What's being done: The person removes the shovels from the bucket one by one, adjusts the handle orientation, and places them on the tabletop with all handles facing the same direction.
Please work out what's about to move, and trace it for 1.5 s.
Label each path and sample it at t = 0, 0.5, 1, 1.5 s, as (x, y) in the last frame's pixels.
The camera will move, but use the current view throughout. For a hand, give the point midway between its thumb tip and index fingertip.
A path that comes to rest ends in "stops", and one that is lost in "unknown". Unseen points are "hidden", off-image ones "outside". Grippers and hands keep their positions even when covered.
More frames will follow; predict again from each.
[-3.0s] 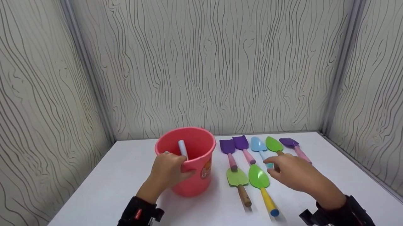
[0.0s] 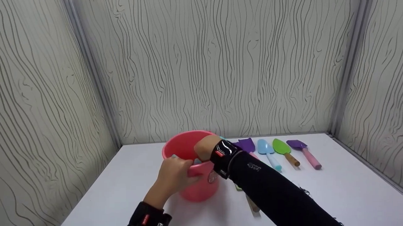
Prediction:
light blue shovel: (197, 161) (196, 160) (210, 143) (230, 133)
right hand: (210, 164) (207, 162) (220, 149) (239, 141)

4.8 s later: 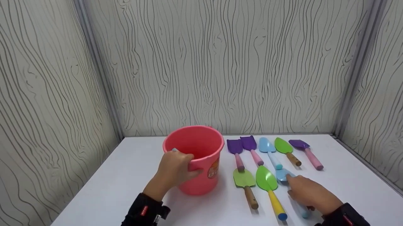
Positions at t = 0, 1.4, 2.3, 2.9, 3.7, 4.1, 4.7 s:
light blue shovel with broad blade: (174, 150) (174, 150) (174, 150) (174, 150) (188, 136) (189, 145) (189, 145)

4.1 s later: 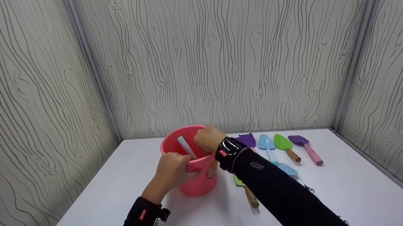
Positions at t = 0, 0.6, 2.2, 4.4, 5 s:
yellow shovel with wooden handle: hidden (193, 156) (284, 136) (315, 183) (313, 181)
right hand: (211, 153) (201, 158) (294, 146) (323, 196) (318, 191)

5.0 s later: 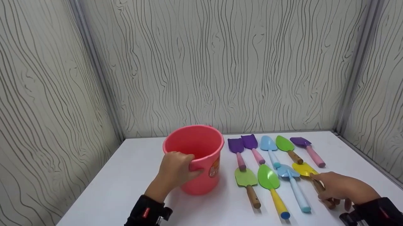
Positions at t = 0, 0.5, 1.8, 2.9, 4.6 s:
pink plastic bucket: (195, 159) (195, 159) (196, 159) (202, 163) (203, 163)
right hand: (319, 193) (318, 192) (282, 170) unknown

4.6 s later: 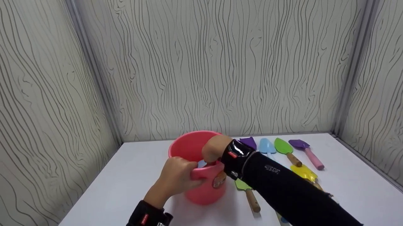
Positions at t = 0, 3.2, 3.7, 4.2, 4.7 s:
light blue shovel with broad blade: (202, 164) hidden hidden (339, 189) (339, 189)

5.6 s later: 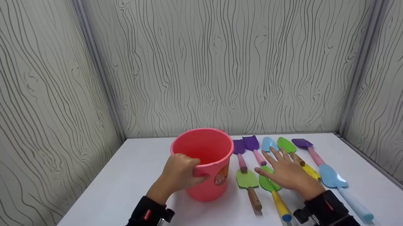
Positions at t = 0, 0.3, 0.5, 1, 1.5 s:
pink plastic bucket: (203, 164) (196, 160) (187, 158) (168, 154) (165, 152)
left hand: (207, 179) (200, 175) (195, 171) (178, 164) (178, 160)

